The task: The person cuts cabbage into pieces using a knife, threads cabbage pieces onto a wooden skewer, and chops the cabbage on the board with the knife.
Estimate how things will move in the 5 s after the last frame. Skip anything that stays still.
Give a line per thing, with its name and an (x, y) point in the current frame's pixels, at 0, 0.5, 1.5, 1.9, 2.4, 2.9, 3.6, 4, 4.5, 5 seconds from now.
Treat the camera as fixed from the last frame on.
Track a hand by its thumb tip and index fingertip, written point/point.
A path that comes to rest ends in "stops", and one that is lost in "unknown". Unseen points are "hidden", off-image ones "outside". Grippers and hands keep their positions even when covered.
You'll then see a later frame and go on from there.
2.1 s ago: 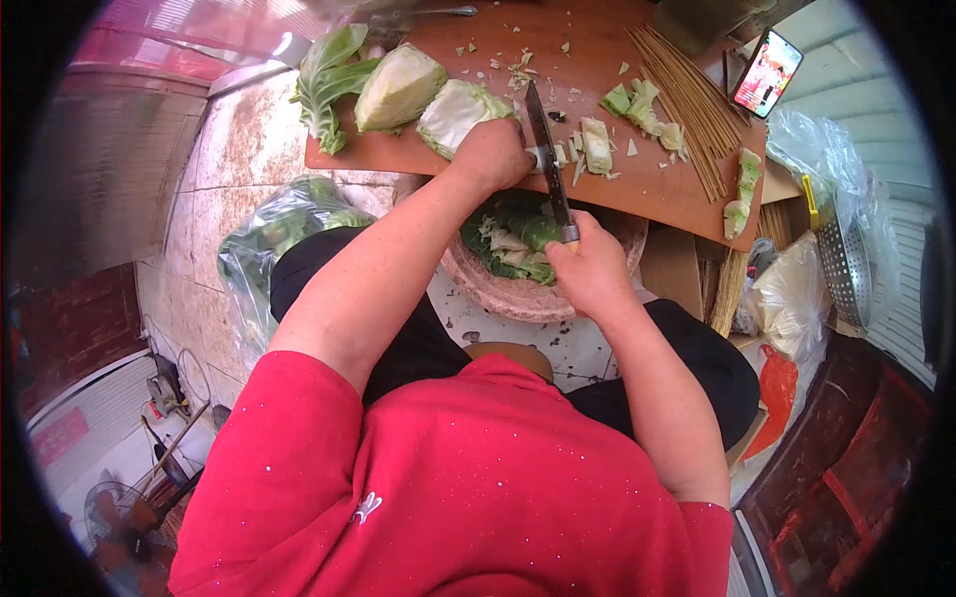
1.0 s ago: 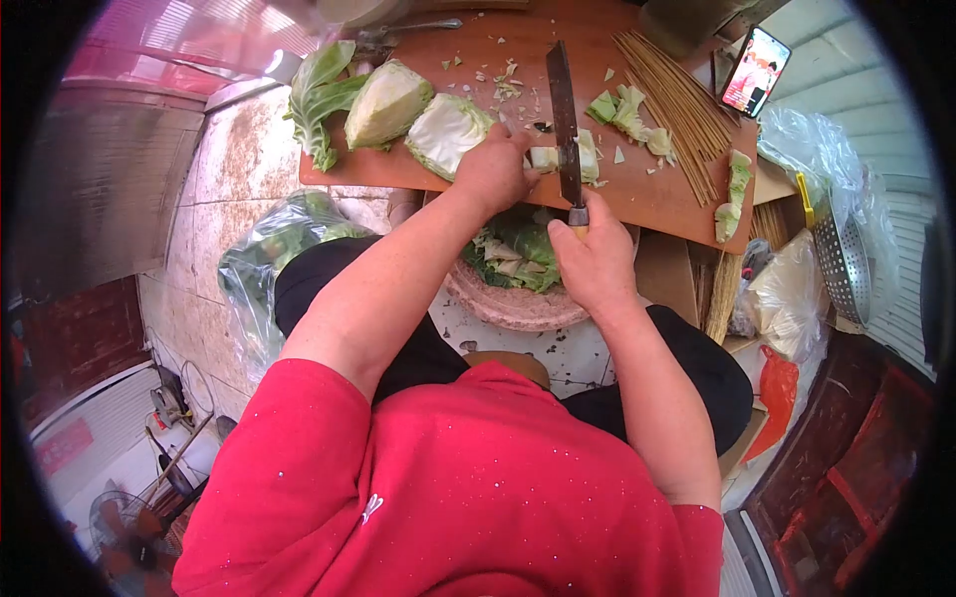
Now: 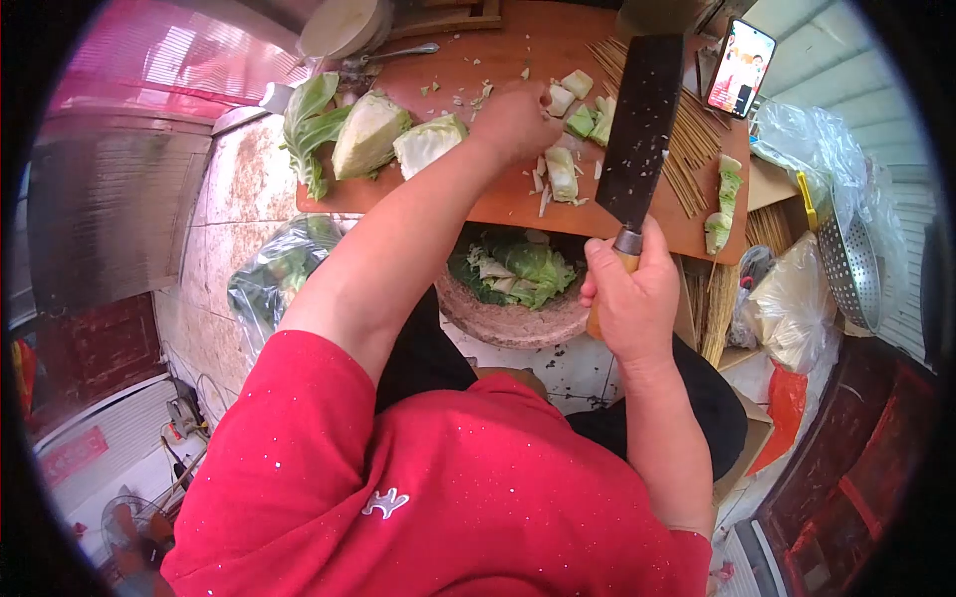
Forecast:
cleaver with wooden handle: (639, 146) (591, 168) (564, 189) (562, 178) (583, 176) (603, 156) (669, 135) (603, 108) (485, 133) (464, 178)
squared cabbage chunk: (429, 145) (429, 145) (429, 145) (429, 145) (429, 145) (429, 145) (429, 145) (450, 152) (456, 157) (471, 169)
pale cabbage strip: (562, 173) (560, 179) (569, 177) (569, 177) (566, 176) (587, 169) (600, 176) stops
left hand: (552, 125)/(541, 99) (541, 192)/(539, 170) (556, 186)/(542, 168) (550, 185)/(540, 169) (567, 184)/(552, 164) (596, 175)/(580, 171) (563, 238)/(558, 225) (438, 163)/(425, 144) (428, 157)/(393, 142) (443, 171)/(435, 144)
right hand: (591, 245)/(604, 212) (570, 268)/(588, 237) (573, 275)/(586, 246) (575, 262)/(588, 240) (598, 259)/(609, 240) (601, 255)/(616, 217) (631, 250)/(643, 214) (584, 241)/(594, 204) (501, 245)/(516, 208) (489, 265)/(505, 232)

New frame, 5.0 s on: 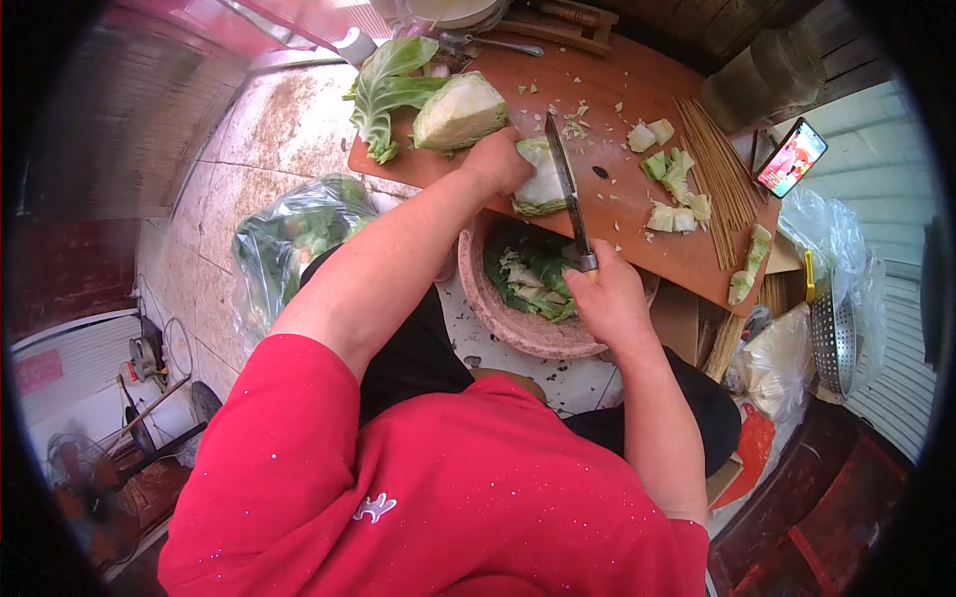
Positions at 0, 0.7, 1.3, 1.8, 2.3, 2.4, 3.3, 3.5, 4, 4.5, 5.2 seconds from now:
cleaver with wooden handle: (566, 187) (560, 187) (547, 163) (598, 147) (618, 189) (611, 194) (615, 192) (629, 191) (604, 189) (599, 196) (621, 194)
squared cabbage chunk: (539, 176) (540, 177) (539, 176) (484, 144) (494, 154) stops
green-white cabbage strip: hidden hidden hidden (566, 183) (592, 175) (602, 181) (603, 189) (596, 192) (587, 191) (582, 192) (578, 191)
left hand: (528, 172)/(521, 144) (527, 173)/(519, 147) (526, 174)/(517, 142) (550, 160)/(567, 142) (573, 185)/(576, 169) (579, 189)/(579, 173) (581, 204)/(588, 187) (579, 201)/(590, 187) (582, 201)/(577, 185) (573, 198)/(572, 187) (570, 193)/(569, 183)
right hand: (574, 273)/(586, 246) (568, 273)/(579, 259) (557, 238)/(569, 218) (588, 233)/(593, 210) (610, 269)/(621, 253) (611, 276)/(623, 259) (614, 263)/(623, 252) (622, 262)/(631, 254) (609, 275)/(618, 257) (605, 275)/(613, 264) (616, 268)/(625, 258)

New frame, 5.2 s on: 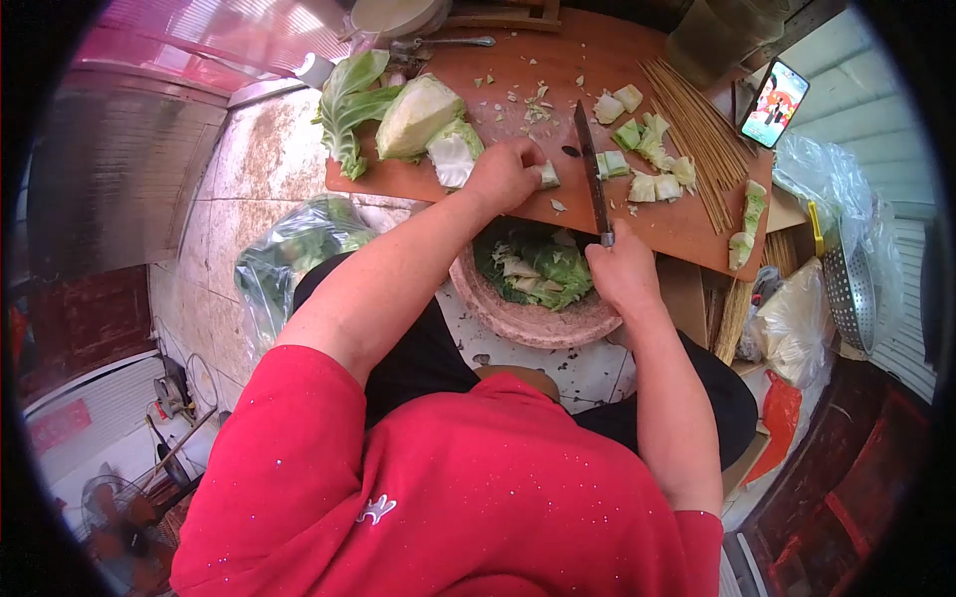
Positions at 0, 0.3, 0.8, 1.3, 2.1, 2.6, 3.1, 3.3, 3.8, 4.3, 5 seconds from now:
cleaver with wooden handle: (592, 170) (554, 178) (550, 187) (542, 177) (573, 150) (618, 139) (627, 142) (653, 137) (538, 165) (514, 176) (509, 185)
squared cabbage chunk: (456, 152) (456, 152) (456, 152) (456, 152) (456, 152) (456, 152) (456, 152) (456, 152) (460, 158) (495, 162) (498, 163)
green-white cabbage strip: (547, 175) (539, 179) (543, 176) (546, 174) (550, 170) (584, 138) (592, 135) (575, 133) stops
left hand: (539, 178)/(537, 168) (535, 180)/(520, 174) (535, 177)/(519, 168) (528, 174)/(519, 167) (546, 188)/(543, 153) (586, 149)/(586, 124) (590, 150)/(592, 127) (573, 137)/(573, 107) (449, 159)/(427, 147) (486, 159)/(465, 138) (488, 157)/(471, 143)
right hand: (596, 248)/(607, 236) (573, 266)/(582, 245) (581, 273)/(589, 252) (570, 255)/(579, 237) (577, 235)/(587, 213) (608, 235)/(619, 206) (614, 240)/(627, 209) (627, 238)/(636, 208) (548, 266)/(561, 233) (536, 270)/(548, 241) (536, 272)/(550, 244)

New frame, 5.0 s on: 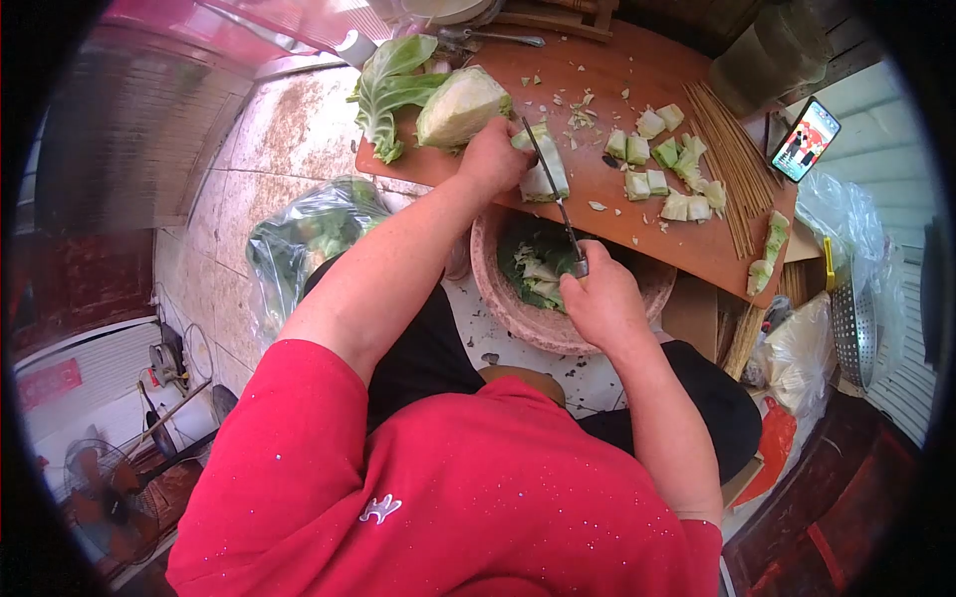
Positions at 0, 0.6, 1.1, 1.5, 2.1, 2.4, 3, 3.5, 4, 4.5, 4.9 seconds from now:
cleaver with wooden handle: (553, 188) (550, 177) (541, 167) (532, 152) (580, 140) (635, 157) (618, 204) (614, 193) (614, 192) (599, 205) (587, 190)
squared cabbage chunk: (539, 164) (538, 163) (537, 163) (536, 161) (459, 154) (480, 163) stops
green-white cabbage strip: hidden hidden hidden hidden (553, 173) (574, 177) (605, 187) (608, 184) (589, 188) stops
left hand: (529, 157)/(513, 141) (529, 157)/(510, 136) (521, 153)/(506, 133) (521, 162)/(506, 137) (534, 164)/(546, 143) (548, 178)/(566, 163) (592, 198)/(591, 177) (591, 200)/(591, 179) (575, 207)/(586, 180) (569, 203)/(572, 185) (567, 206)/(570, 185)
right hand: (571, 278)/(585, 251) (565, 266)/(581, 244) (561, 249)/(572, 234) (555, 230)/(565, 217) (580, 235)/(589, 215) (620, 253)/(628, 231) (621, 294)/(634, 273) (621, 274)/(633, 260) (619, 272)/(631, 260) (613, 291)/(622, 273) (605, 272)/(614, 257)

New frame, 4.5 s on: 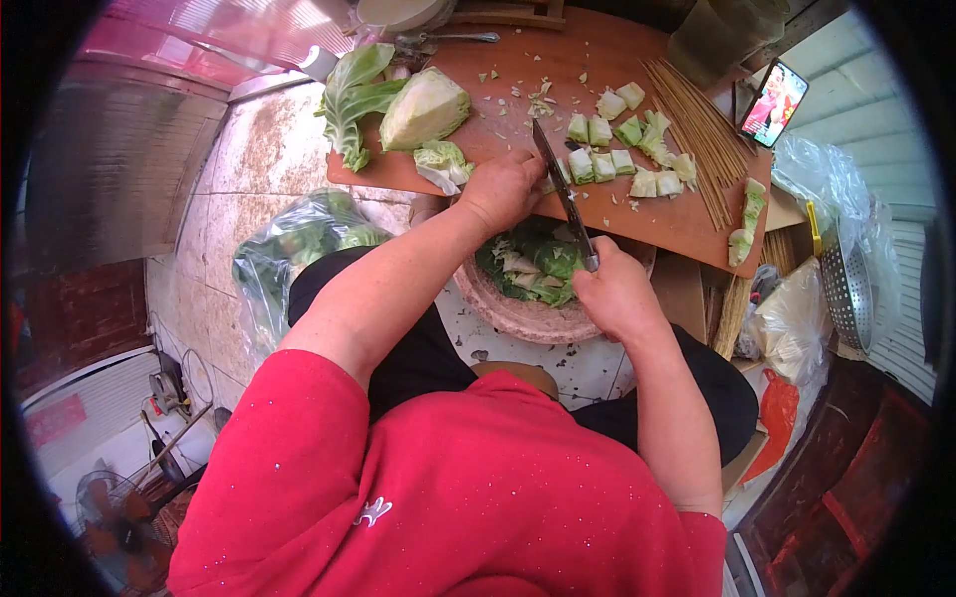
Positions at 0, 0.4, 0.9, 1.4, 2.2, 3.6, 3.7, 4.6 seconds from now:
cleaver with wooden handle: (562, 190) (549, 176) (552, 173) (533, 187) hidden (616, 127) (617, 129) hidden
left hand: (534, 192)/(535, 173) (533, 194)/(534, 174) (522, 198)/(516, 181) (527, 182)/(512, 181) (522, 189)/(516, 178) (552, 146)/(552, 136) (551, 142)/(549, 132) (563, 181)/(567, 168)
right hand: (584, 274)/(593, 255) (574, 255)/(584, 240) (568, 250)/(582, 239) (563, 271)/(573, 249) unknown

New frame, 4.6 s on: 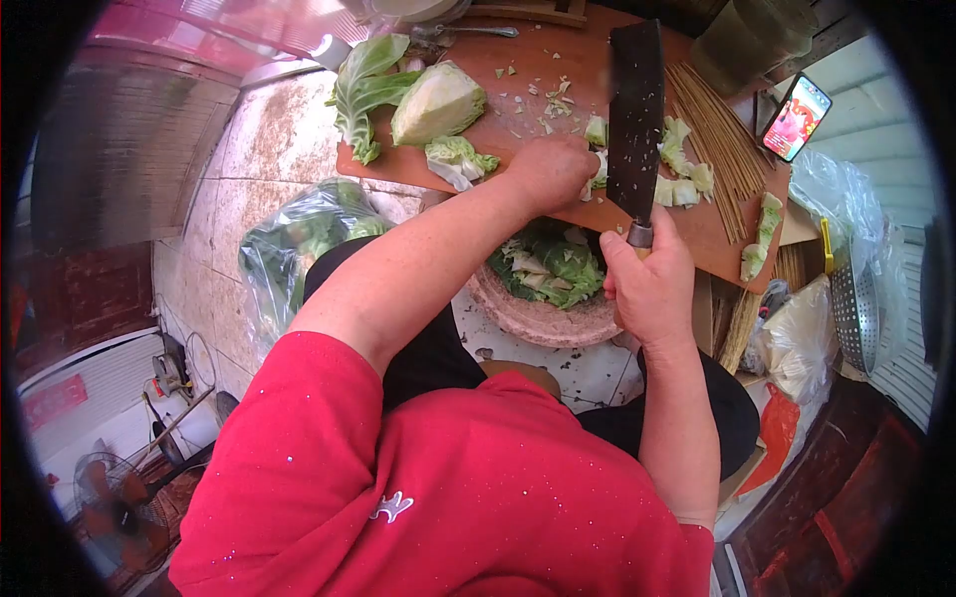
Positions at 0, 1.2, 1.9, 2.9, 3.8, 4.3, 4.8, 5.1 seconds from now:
cleaver with wooden handle: hidden (636, 135) (630, 136) (542, 140) (518, 179) (514, 184) stops
squared cabbage chunk: (459, 160) (459, 160) (459, 160) (465, 170) (479, 161) stops
left hand: (578, 185)/(583, 171) (583, 175)/(586, 162) (579, 175)/(573, 164) (448, 176)/(478, 144) (485, 175)/(471, 166) (481, 167)/(471, 145) stops

